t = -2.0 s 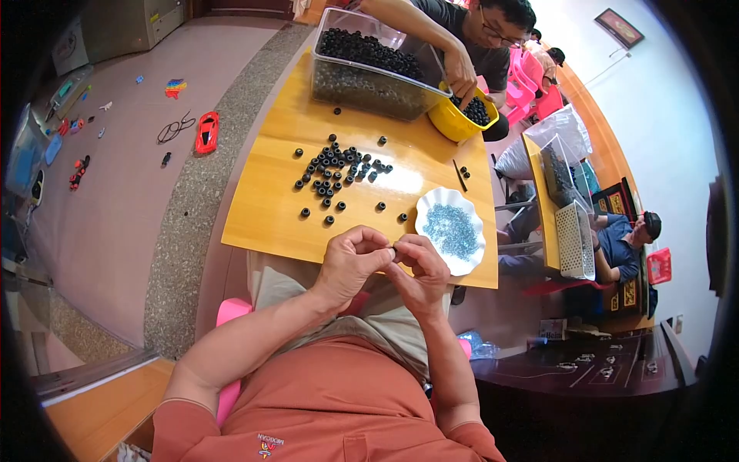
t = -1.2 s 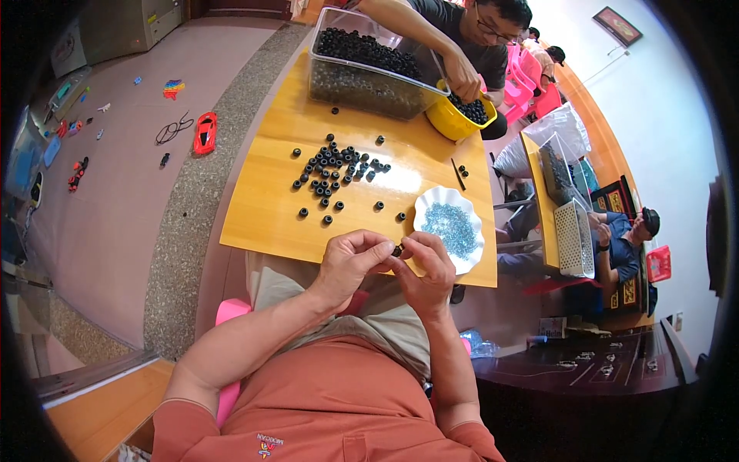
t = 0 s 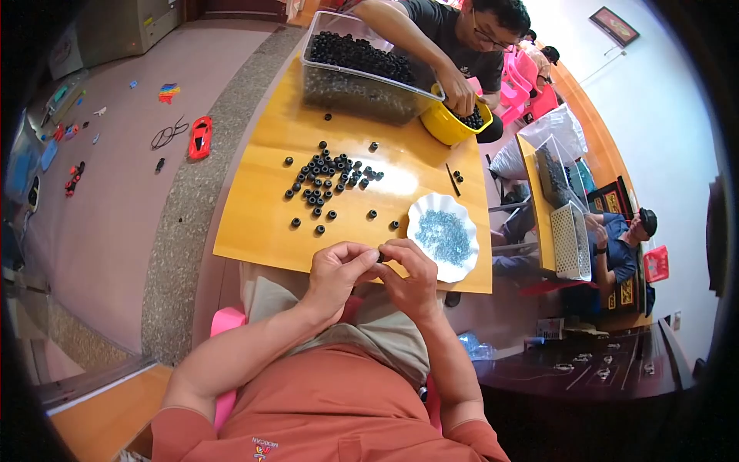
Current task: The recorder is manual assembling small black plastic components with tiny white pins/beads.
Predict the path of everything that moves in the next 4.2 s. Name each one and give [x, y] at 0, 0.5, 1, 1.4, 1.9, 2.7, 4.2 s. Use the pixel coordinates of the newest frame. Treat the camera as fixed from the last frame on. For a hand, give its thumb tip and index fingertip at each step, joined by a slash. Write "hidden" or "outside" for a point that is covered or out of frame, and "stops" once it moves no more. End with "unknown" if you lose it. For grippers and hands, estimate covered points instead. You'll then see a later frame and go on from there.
small black plastic bead: [380, 255] [380, 258] [454, 204] [459, 189] [480, 132] hidden hidden
left hand: [372, 254]/[375, 255] [371, 253]/[376, 256] [374, 262]/[375, 264] [374, 265]/[374, 266] [376, 274]/[376, 273] [383, 290]/[383, 285] [401, 306]/[399, 299]
right hand: [376, 266]/[386, 249] [377, 268]/[386, 248] [448, 210]/[459, 198] [455, 194]/[464, 185] [476, 135]/[479, 132] [448, 178]/[449, 177] [413, 220]/[414, 212]

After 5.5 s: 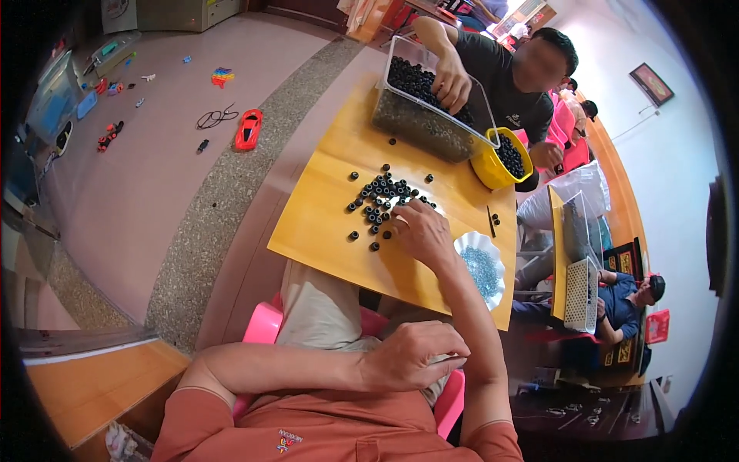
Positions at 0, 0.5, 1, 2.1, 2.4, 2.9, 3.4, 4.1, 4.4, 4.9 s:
small black plastic bead: hidden hidden [396, 219] [422, 245] [429, 267] [430, 275] [430, 277] [432, 277] [429, 281] hidden
left hand: [462, 361]/[462, 354] [459, 354]/[462, 345] [457, 341]/[457, 335] [415, 250]/[417, 248] [423, 263]/[425, 262] [425, 269]/[425, 269] [426, 270]/[428, 270] [426, 276]/[426, 268] [426, 283]/[427, 271] [427, 289]/[428, 279]
right hand: [398, 224]/[396, 211] [402, 217]/[403, 211] [399, 226]/[403, 218] [416, 265]/[420, 252] [421, 276]/[426, 262] [422, 285]/[427, 273] [427, 285]/[431, 272] [432, 283]/[435, 273] [425, 290]/[433, 275] [428, 294]/[434, 279]

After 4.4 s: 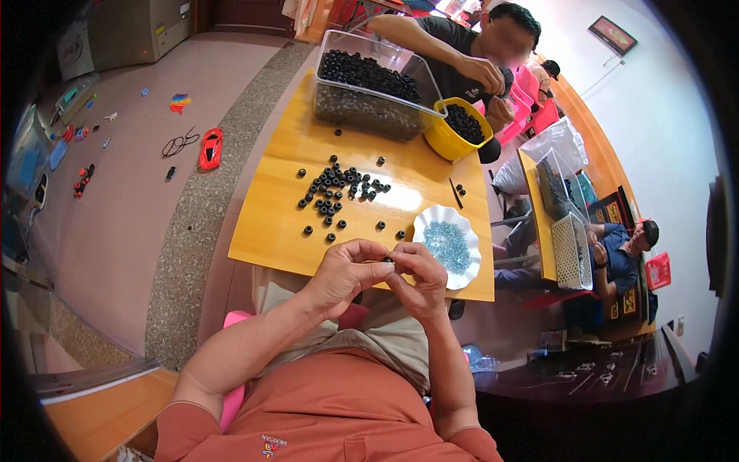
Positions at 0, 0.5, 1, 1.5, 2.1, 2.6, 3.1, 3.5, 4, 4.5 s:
left hand: [385, 265]/[384, 253] [388, 271]/[388, 261] [390, 277]/[389, 267] [387, 271]/[386, 265] [389, 275]/[387, 270] [390, 276]/[389, 272] [390, 278]/[388, 274] [390, 278]/[389, 274] [391, 279]/[391, 275] [395, 281]/[399, 276]
right hand: [388, 273]/[391, 256] [391, 276]/[393, 260] [393, 286]/[396, 272] [444, 269]/[445, 261] [440, 261]/[444, 264] [440, 263]/[441, 261] [445, 259]/[443, 256] [446, 256]/[450, 253] [444, 257]/[444, 252] [412, 278]/[413, 274]

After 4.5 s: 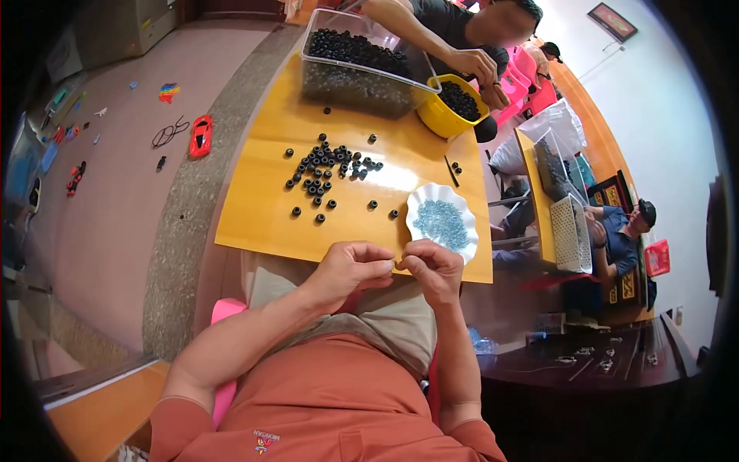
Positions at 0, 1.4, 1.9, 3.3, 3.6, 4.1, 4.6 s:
small black plastic bead: hidden hidden hidden [384, 256] [385, 259] [385, 265] [386, 272]
left hand: [388, 263]/[392, 257] [388, 262]/[393, 260] [381, 254]/[385, 253] [378, 251]/[382, 249] [379, 254]/[381, 252] [379, 261]/[381, 257] [379, 273]/[381, 270]
right hand: [406, 259]/[406, 255] [396, 268]/[398, 262] [389, 265]/[391, 254] [408, 248]/[410, 239] [425, 233]/[427, 226] [428, 200]/[429, 195] [429, 177]/[429, 171]

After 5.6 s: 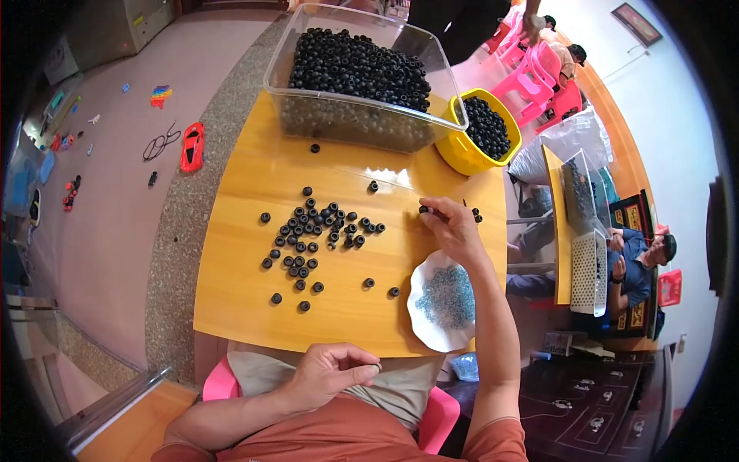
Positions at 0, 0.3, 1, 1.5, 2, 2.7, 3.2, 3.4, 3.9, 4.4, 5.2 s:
small black plastic bead: [424, 209] [412, 215] [396, 222] stops
small black plastic bead: hidden hidden hidden hidden [426, 218] [425, 265] [421, 299] [418, 310] [414, 323] [414, 324] [405, 328]
left hand: [371, 370]/[377, 361] [371, 369]/[377, 362] [372, 369]/[377, 361] [374, 367]/[378, 360] [373, 365]/[377, 359] [371, 356]/[374, 347] stops
right hand: [427, 216]/[425, 205] [418, 221]/[415, 207] [417, 222]/[417, 215] [427, 212]/[426, 207] [433, 216]/[427, 212] [433, 268]/[424, 263] [422, 307]/[421, 293] [418, 319]/[417, 303] [415, 329]/[415, 318] [422, 326]/[416, 317] [412, 333]/[405, 323]

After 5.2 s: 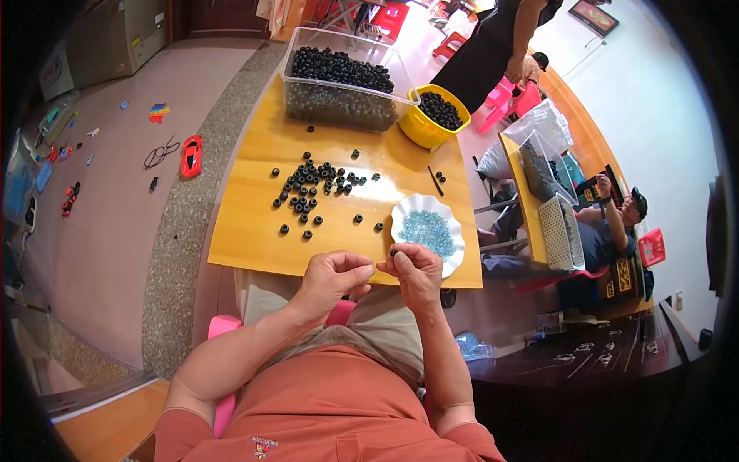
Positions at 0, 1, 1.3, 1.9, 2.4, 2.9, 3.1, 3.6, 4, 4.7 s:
small black plastic bead: [393, 252] [390, 260] [388, 257] [383, 260] [375, 260] [380, 258] [380, 258] [380, 259] [379, 263] [378, 268]
right hand: [398, 254]/[392, 248] [395, 260]/[390, 255] [392, 260]/[387, 252] [389, 262]/[385, 256] [377, 267]/[378, 254] [382, 264]/[382, 256] [382, 264]/[382, 256] [382, 263]/[382, 257] [384, 266]/[383, 260] [383, 273]/[381, 268]

